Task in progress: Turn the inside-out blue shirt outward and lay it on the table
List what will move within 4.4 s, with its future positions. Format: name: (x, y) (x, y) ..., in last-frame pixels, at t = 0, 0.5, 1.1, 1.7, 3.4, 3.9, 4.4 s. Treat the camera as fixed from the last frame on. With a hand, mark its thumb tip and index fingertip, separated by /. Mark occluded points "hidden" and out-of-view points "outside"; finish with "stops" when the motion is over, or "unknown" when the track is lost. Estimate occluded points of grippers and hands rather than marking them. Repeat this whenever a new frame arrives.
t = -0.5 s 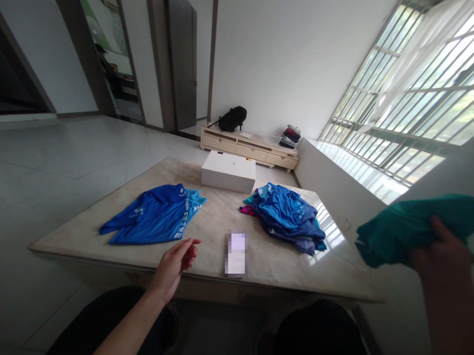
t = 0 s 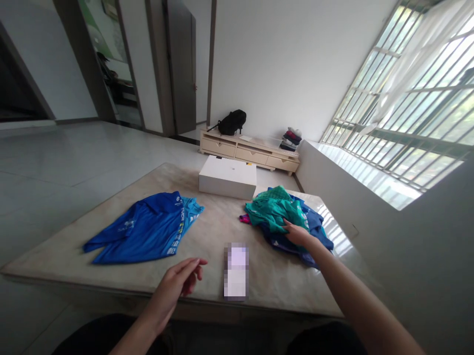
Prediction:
teal green shirt: (276, 210) (282, 218) stops
blue gradient shirt: (148, 228) (148, 228) (152, 223) (160, 223) hidden outside outside
left hand: (201, 259)/(207, 263) (193, 259)/(197, 261) (150, 240)/(143, 234) (158, 238)/(153, 236) (207, 276)/(209, 275) (222, 344)/(231, 327) outside
right hand: (280, 227)/(280, 222) (285, 257)/(284, 239) (290, 263)/(285, 252) (286, 261)/(280, 251) unknown

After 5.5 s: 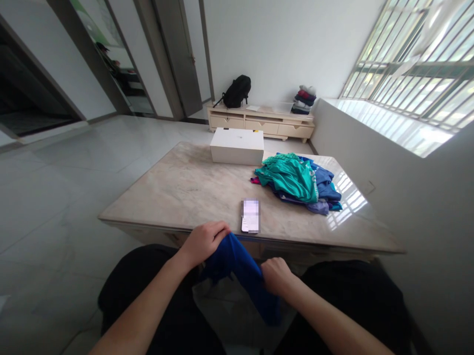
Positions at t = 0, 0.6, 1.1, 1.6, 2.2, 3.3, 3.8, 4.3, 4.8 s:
blue gradient shirt: (238, 268) (241, 300) (249, 277) (244, 281) (241, 280) (248, 261) (249, 269) (250, 268) (249, 272)
left hand: (231, 231)/(229, 237) (263, 265)/(271, 252) (252, 259)/(245, 255) (252, 264)/(247, 259) (239, 283)/(240, 272) (230, 243)/(225, 248) (239, 259)/(232, 264) (249, 254)/(237, 260) (253, 261)/(244, 261)
right hand: (262, 285)/(263, 280) (249, 261)/(244, 253) (246, 268)/(242, 261) (256, 260)/(250, 260) (267, 261)/(257, 258) (280, 250)/(280, 251) (269, 252)/(276, 262) (257, 256)/(260, 259) (249, 260)/(246, 260)

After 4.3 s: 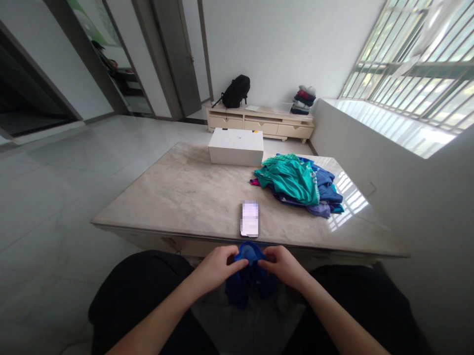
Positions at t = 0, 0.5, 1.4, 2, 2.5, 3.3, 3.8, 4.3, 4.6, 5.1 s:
blue gradient shirt: (250, 275) (248, 280) (247, 280) (240, 283) (249, 263) (246, 283) (251, 279) (256, 280) (264, 280) (245, 253)
left hand: (249, 261)/(236, 268) (252, 268)/(244, 268) (245, 266)/(246, 268) (232, 251)/(232, 252) (233, 243)/(235, 247) (248, 258)/(248, 251) (241, 268)/(240, 274) unknown
right hand: (257, 263)/(260, 266) (249, 268)/(245, 267) (251, 265)/(249, 265) (257, 268)/(254, 267) (258, 268)/(256, 269) (248, 266)/(250, 270) (254, 272)/(246, 263) (260, 270)/(254, 259) (272, 273)/(263, 258) (270, 188)/(273, 197)

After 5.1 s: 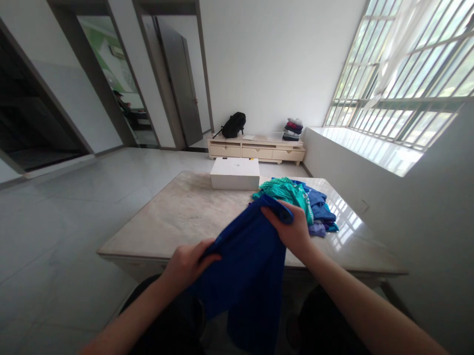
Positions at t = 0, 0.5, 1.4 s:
blue gradient shirt: (247, 269) (208, 122) (204, 235)
left hand: (215, 251)/(217, 243) (150, 115)/(151, 119) (157, 251)/(158, 254)
right hand: (263, 210)/(267, 217) (225, 55)/(227, 58) (216, 204)/(217, 202)

